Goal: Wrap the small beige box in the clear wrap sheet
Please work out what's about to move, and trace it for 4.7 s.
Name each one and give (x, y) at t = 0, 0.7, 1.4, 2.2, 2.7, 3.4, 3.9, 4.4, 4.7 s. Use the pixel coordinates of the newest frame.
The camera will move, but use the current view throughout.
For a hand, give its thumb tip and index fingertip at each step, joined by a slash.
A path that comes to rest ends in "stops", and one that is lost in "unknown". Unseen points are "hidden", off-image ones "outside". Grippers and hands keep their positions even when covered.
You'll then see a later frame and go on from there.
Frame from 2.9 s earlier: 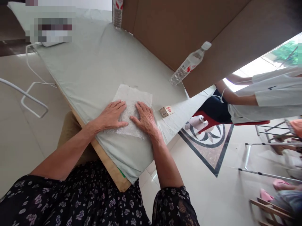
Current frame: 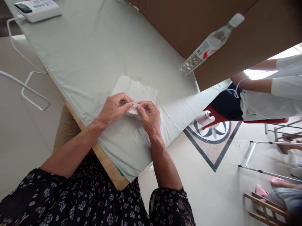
small beige box: (134, 110) (129, 112) (126, 110) (134, 113) (137, 112) hidden hidden hidden hidden
clear bubble wrap sheet: (136, 100) (135, 100) (132, 97) (142, 102) (142, 101) (138, 96) stops
left hand: (133, 104)/(129, 107) (129, 103)/(128, 102) (115, 104)/(109, 98) (130, 109)/(131, 111) (132, 109)/(134, 108) (134, 109)/(137, 102) (134, 109)/(135, 98) (133, 111)/(139, 96) (134, 111)/(137, 104)
right hand: (137, 104)/(137, 109) (132, 111)/(128, 110) (127, 110)/(126, 109) (145, 116)/(146, 106) (145, 108)/(157, 99) (136, 104)/(143, 92) (137, 110)/(132, 95) (138, 93)/(143, 95) (138, 92)/(140, 93)

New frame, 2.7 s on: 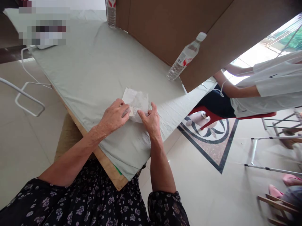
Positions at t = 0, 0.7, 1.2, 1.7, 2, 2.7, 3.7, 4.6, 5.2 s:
small beige box: (132, 114) hidden hidden hidden hidden (128, 116) (124, 114) stops
clear bubble wrap sheet: (135, 105) (131, 100) (130, 99) (132, 99) (132, 100) (128, 115) (125, 110) (126, 111) (125, 113)
left hand: (126, 112)/(128, 111) (129, 112)/(131, 106) (128, 112)/(128, 102) (128, 113)/(132, 101) (129, 114)/(131, 107) (127, 115)/(128, 109) (125, 110)/(125, 99) (125, 105)/(125, 97) (121, 104)/(124, 97)
right hand: (138, 110)/(149, 103) (129, 107)/(135, 97) (131, 112)/(126, 100) (131, 98)/(136, 99) (131, 97)/(133, 98) (127, 119)/(127, 112) (127, 106)/(128, 109) (126, 102)/(127, 104) (127, 117)/(126, 108)

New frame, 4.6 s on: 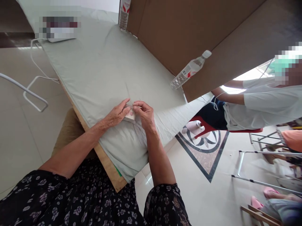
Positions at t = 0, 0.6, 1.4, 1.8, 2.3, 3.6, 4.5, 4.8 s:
small beige box: (130, 116) (128, 117) (127, 114) (127, 114) (126, 116) stops
clear bubble wrap sheet: (131, 114) (129, 115) (128, 112) (128, 112) (127, 112) (130, 112) (132, 106) (131, 107)
left hand: (130, 108)/(130, 99) (126, 106)/(129, 99) (125, 109)/(126, 96) (125, 111)/(127, 97) (121, 106)/(123, 96) (124, 108)/(126, 98) (130, 108)/(130, 104) (129, 104)/(131, 100)
right hand: (133, 105)/(132, 107) (131, 119)/(131, 110) (124, 118)/(135, 101) (124, 117)/(132, 103) (134, 112)/(132, 109) (135, 92)/(134, 93) (148, 81)/(146, 82) (132, 101)/(137, 103)

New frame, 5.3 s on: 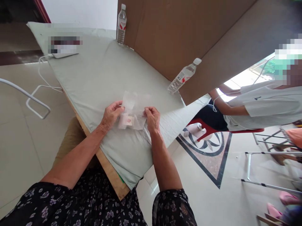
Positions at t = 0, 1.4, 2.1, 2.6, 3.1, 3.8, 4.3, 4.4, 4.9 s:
small beige box: (128, 121) (128, 121) (128, 121) (152, 113) (160, 116) (160, 116) (147, 113) (136, 112) (130, 115)
clear bubble wrap sheet: (133, 112) (135, 110) (133, 118) (133, 116) (131, 121) (131, 116) stops
left hand: (125, 108)/(124, 103) (130, 110)/(134, 108) (122, 123)/(124, 118) (128, 129)/(127, 109) (130, 115)/(134, 105) (128, 126)/(127, 110) (128, 127)/(126, 107) stops
right hand: (145, 108)/(145, 110) (146, 105)/(141, 107) (138, 129)/(135, 127) (148, 117)/(152, 108) (138, 113)/(137, 104) (141, 110)/(143, 104) (145, 117)/(148, 108) (137, 118)/(138, 107) (130, 119)/(130, 109)

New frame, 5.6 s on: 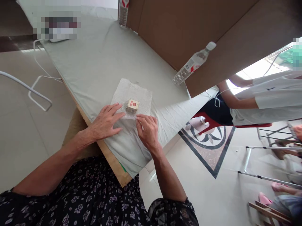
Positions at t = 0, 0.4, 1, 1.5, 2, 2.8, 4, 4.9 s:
clear bubble wrap sheet: (132, 105) (135, 98) (135, 103) (133, 101) (131, 100) (138, 100) (139, 101) (135, 98)
left hand: (120, 126)/(125, 116) (131, 102)/(128, 103) (132, 107)/(128, 107) (118, 104)/(117, 100) (118, 104)/(113, 105) (130, 107)/(133, 109) (132, 110)/(135, 111) (134, 108)/(132, 106)
right hand: (136, 120)/(133, 121) (140, 103)/(142, 106) (147, 107)/(144, 107) (131, 111)/(128, 110) (129, 110)/(128, 109) (135, 112)/(132, 104) (140, 107)/(149, 96) (136, 111)/(135, 96)

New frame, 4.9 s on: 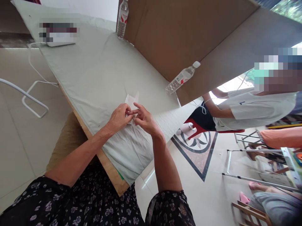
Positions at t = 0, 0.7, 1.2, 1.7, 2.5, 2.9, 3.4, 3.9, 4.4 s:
clear bubble wrap sheet: (132, 105) (132, 107) (131, 106) (133, 107) (131, 121) (128, 122) (129, 116) stops
left hand: (131, 115)/(130, 113) (130, 116)/(135, 109) (130, 116)/(132, 114) (130, 115)/(131, 112) (126, 119)/(128, 114) (121, 122)/(129, 114) (129, 112)/(123, 116) (131, 114)/(130, 104) (132, 113)/(130, 103)
right hand: (133, 118)/(132, 103) (131, 103)/(135, 102) (132, 99)/(134, 101) (134, 100)/(135, 99) (132, 121)/(131, 120) (130, 125)/(129, 120) (132, 111)/(132, 113) (133, 118)/(136, 108) (127, 120)/(130, 108)

